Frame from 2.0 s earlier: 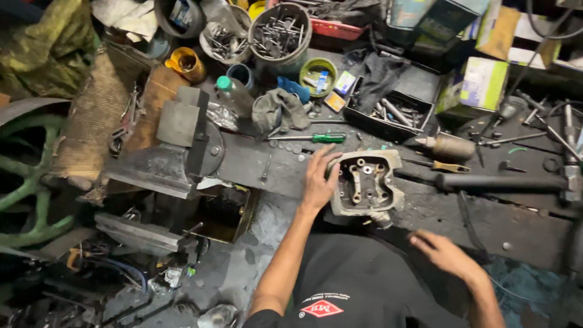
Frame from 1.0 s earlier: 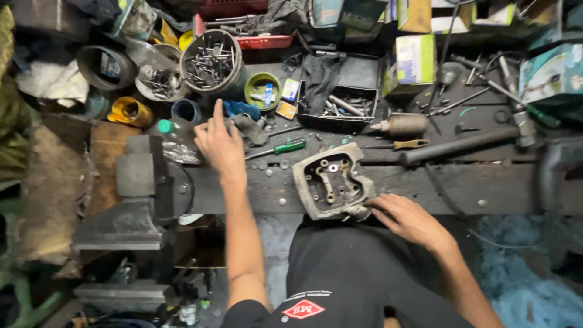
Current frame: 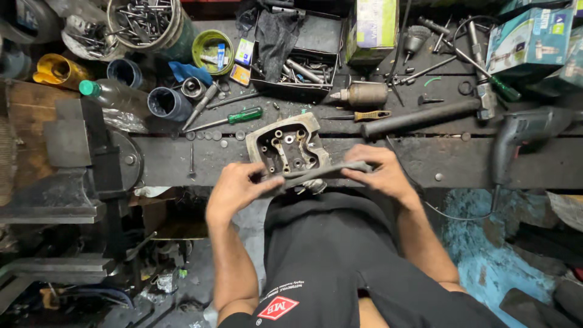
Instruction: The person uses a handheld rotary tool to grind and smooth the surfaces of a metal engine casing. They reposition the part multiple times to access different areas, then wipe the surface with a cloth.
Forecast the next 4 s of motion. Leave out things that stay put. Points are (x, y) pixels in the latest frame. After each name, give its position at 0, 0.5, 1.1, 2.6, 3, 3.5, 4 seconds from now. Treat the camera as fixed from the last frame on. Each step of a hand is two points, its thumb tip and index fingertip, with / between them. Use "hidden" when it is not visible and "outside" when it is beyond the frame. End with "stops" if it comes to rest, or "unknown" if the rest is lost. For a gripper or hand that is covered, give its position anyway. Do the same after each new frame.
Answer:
grey cloth rag: (314, 173) (299, 151) (277, 168) (246, 141) stops
green-handled screwdriver: (232, 118) (232, 118) (232, 118) (215, 108) (244, 121) (268, 123) (279, 126)
left hand: (281, 182)/(265, 170) (286, 161)/(282, 149) (276, 170)/(278, 163) (215, 119)/(211, 104) (255, 130)/(259, 122) (278, 126)/(283, 122) (278, 131)/(281, 111)
right hand: (345, 175)/(345, 166) (317, 146)/(313, 142) (315, 145)/(309, 148) (298, 143)/(295, 122) (317, 132)/(319, 103) (314, 136)/(315, 106) (284, 123)/(272, 100)

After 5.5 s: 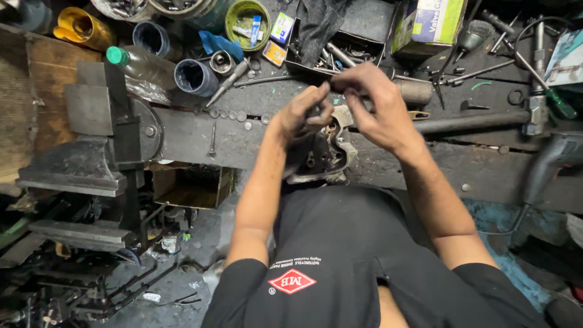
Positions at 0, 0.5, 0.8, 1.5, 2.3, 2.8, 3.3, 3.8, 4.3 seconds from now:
metal engine casing: (323, 150) (313, 147) (319, 152) (319, 143) (318, 142) (315, 147) (319, 140) (311, 123) (312, 140)
green-handled screwdriver: (314, 113) (320, 116) (313, 108) (316, 90) (315, 100) (317, 101) (323, 81) (319, 81) (315, 90)
left hand: (320, 77)/(319, 115) (326, 111)/(325, 108) (312, 82)/(314, 108) (320, 62)/(319, 88) (316, 97)/(322, 83) (319, 70)/(318, 100) (326, 50)/(315, 83) (320, 79)/(323, 66) (314, 56)/(325, 64)
right hand: (347, 97)/(339, 81) (333, 130)/(342, 109) (334, 127)/(340, 108) (333, 121)/(340, 99) (331, 121)/(339, 98) (331, 124)/(340, 102) (336, 110)/(344, 87) (336, 101)/(344, 77) (330, 95)/(339, 68)

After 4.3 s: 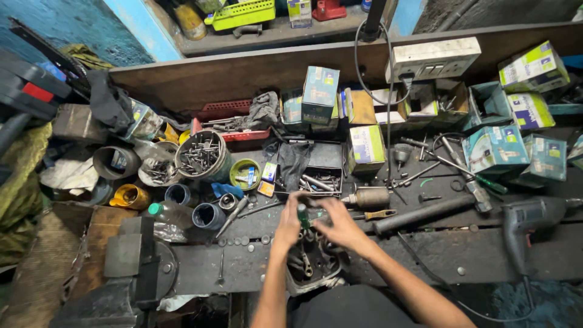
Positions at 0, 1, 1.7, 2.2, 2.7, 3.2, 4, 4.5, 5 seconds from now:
metal engine casing: (312, 261) (322, 260) (313, 256) (309, 254) (315, 273) (333, 258) stops
grey cloth rag: (297, 253) hidden (264, 243) (269, 254) (295, 302) (316, 296) (289, 300) (312, 289) (279, 274)
green-handled screwdriver: (303, 220) (301, 212) (355, 247) (348, 254) (332, 230) (335, 237) (353, 286) (370, 250) (374, 278)
left hand: (296, 196)/(306, 201) (313, 243)/(305, 234) (275, 236)/(267, 228) (279, 245)/(274, 239) (325, 296)/(315, 316) (318, 276)/(322, 265) (239, 279)/(256, 271) (274, 269)/(261, 260) (327, 285)/(322, 274)
right hand: (316, 221)/(317, 201) (298, 189)/(295, 199) (348, 259)/(346, 238) (339, 264)/(338, 243) (295, 241)/(296, 227) (317, 245)/(314, 230) (340, 300)/(338, 293) (351, 253)/(351, 247) (339, 285)/(340, 273)

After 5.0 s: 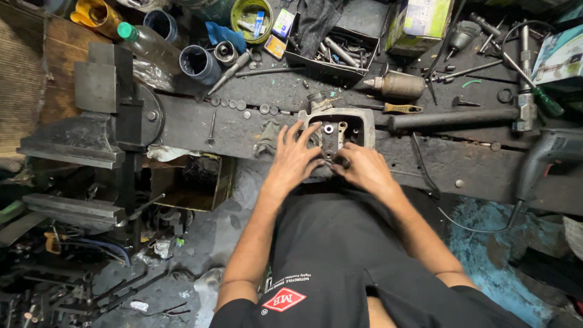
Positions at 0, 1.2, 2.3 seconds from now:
grey cloth rag: (271, 141) (316, 148) (309, 149)
green-handled screwdriver: (373, 169) (386, 121) (317, 116)
left hand: (322, 164)/(320, 153) (329, 136)/(326, 124) (329, 113)/(330, 99)
right hand: (334, 167)/(338, 156) (426, 100)/(418, 106) (290, 66)/(288, 30)

